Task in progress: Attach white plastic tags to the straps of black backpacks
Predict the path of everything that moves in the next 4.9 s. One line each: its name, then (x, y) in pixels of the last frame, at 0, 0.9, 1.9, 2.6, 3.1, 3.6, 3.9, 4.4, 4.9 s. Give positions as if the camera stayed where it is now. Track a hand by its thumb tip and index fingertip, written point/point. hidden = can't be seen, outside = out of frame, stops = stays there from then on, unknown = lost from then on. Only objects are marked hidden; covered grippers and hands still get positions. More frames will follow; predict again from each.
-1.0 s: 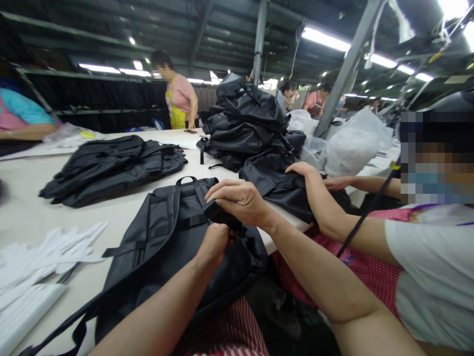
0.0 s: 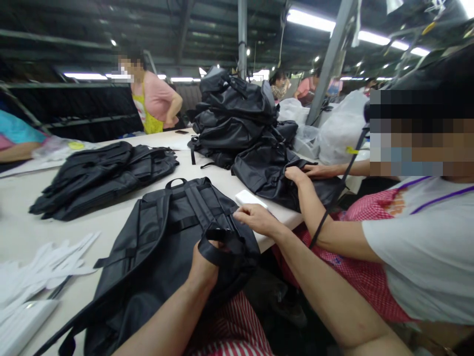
black backpack: (172, 257) (177, 257) (173, 257) (171, 261) (164, 264) (157, 271) (167, 265) (146, 275) (119, 299)
right hand: (233, 214)/(234, 220) (242, 234)/(243, 235) (236, 244)/(234, 245) (235, 251)/(228, 243) (237, 252)/(227, 242) (199, 271)/(204, 243) (193, 277)/(198, 260) (125, 267)/(128, 262) (96, 264)/(96, 270)

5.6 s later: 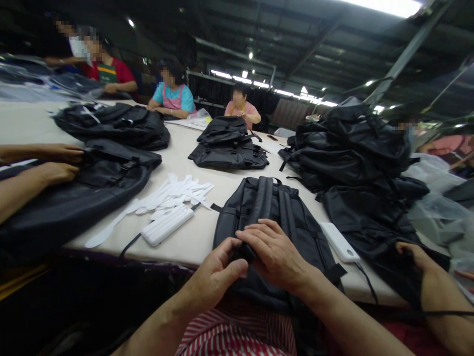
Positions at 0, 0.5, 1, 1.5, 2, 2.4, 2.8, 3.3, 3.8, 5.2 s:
black backpack: (273, 240) (272, 238) (272, 238) (274, 241) (272, 242) (272, 241) (276, 238) (275, 244) (278, 244) (281, 244)
left hand: (248, 261)/(250, 250) (252, 253)/(247, 263) (248, 262)/(242, 270) (232, 308)/(235, 306) (230, 297)/(235, 270) (257, 275)/(264, 251) (267, 252)/(271, 250) (250, 290)/(248, 296) (241, 251)/(248, 259) (255, 210)/(255, 213)
right hand: (251, 256)/(236, 237) (259, 239)/(253, 220) (256, 241)/(250, 233) (274, 272)/(257, 246) (299, 266)/(287, 240) (303, 251)/(298, 228) (317, 223)/(315, 201) (263, 222)/(254, 207) (265, 231)/(256, 209) (248, 242)/(245, 254)

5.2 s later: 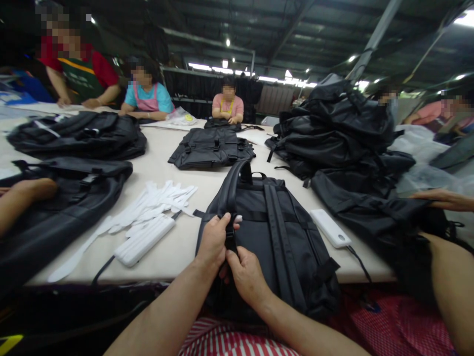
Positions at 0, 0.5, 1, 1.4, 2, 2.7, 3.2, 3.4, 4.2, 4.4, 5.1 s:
left hand: (233, 213)/(234, 216) (234, 212)/(235, 217) (230, 209)/(229, 212) (232, 207)/(235, 209) (216, 224)/(221, 222) (236, 249)/(236, 253) (254, 269)/(255, 264) (255, 271)/(254, 262) (251, 258)/(255, 260) (252, 259)/(254, 260) (248, 256)/(251, 253)
right hand: (228, 250)/(226, 264) (232, 247)/(226, 261) (229, 258)/(224, 268) (227, 247)/(227, 252) (235, 213)/(234, 214) (244, 230)/(247, 232) (254, 248)/(249, 246) (257, 243)/(249, 242) (250, 245)/(250, 239) (255, 237)/(250, 241) (249, 238)/(250, 240)

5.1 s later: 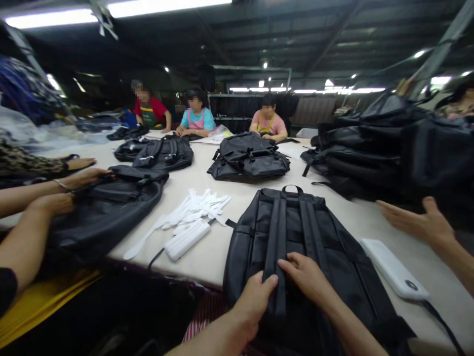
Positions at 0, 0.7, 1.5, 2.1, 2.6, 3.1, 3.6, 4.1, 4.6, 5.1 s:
black backpack: (300, 272) (284, 248) (279, 262) (303, 276) (295, 273) (292, 272) (289, 272) (288, 272) (290, 273) (291, 275)
white plastic tag: hidden (211, 208) (288, 244) (279, 276) (279, 278) (278, 276) (273, 270) (244, 250) (271, 259) (257, 253)
left hand: (281, 275)/(283, 273) (268, 271)/(271, 280) (262, 264)/(267, 272) (262, 254)/(264, 262) (263, 260)/(254, 250) (262, 262)/(251, 250) (263, 262)/(261, 255) (263, 262)/(263, 258) (262, 260)/(262, 260) (266, 267)/(266, 260)
right hand: (282, 256)/(283, 259) (211, 212)/(212, 213) (284, 243)/(283, 246) (283, 273)/(276, 275) (262, 259)/(260, 260) (261, 262)/(260, 265) (256, 257)/(256, 259) (258, 257)/(258, 248) (292, 271)/(283, 255) (271, 256)/(269, 259)

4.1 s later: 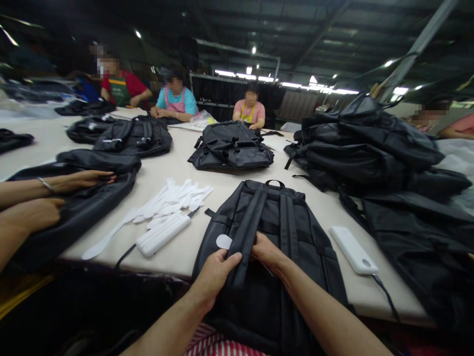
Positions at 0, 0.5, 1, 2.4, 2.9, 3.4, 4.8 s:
black backpack: (268, 262) (271, 262) (272, 265) (278, 263) stops
white plastic tag: (225, 242) (253, 250) (239, 245) (236, 253) (239, 253) (237, 254) (230, 251)
left hand: (244, 254)/(245, 249) (244, 252)/(244, 252) (248, 258)/(247, 252) (235, 256)/(234, 257) (236, 260)/(240, 261) (234, 262)/(238, 263) (230, 258)/(233, 258)
right hand: (240, 249)/(240, 240) (272, 261)/(265, 246) (253, 248)/(251, 251) (241, 254)/(245, 256) (243, 253)/(243, 258) (243, 255)/(240, 257) (235, 252)/(237, 255)

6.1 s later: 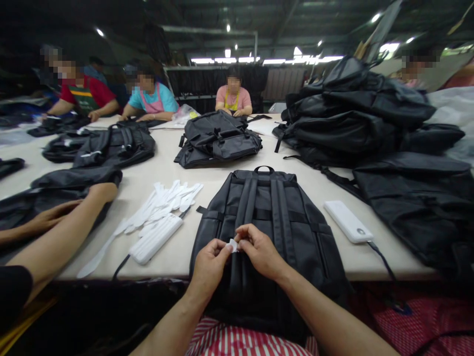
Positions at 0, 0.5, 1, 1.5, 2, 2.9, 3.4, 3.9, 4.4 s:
white plastic tag: (233, 245) (248, 249) stops
left hand: (232, 245)/(229, 252) (248, 251)/(246, 260) (247, 251)/(246, 258) (243, 247)/(242, 254) (241, 247)/(241, 253) (241, 246)/(238, 251) (243, 247)/(240, 252) stops
right hand: (243, 242)/(238, 234) (249, 247)/(254, 252) (254, 251)/(259, 258) (256, 247)/(259, 255) (255, 247)/(258, 254) (257, 243)/(260, 250) (258, 235)/(260, 229) (259, 238)/(260, 229) (245, 252)/(265, 225)

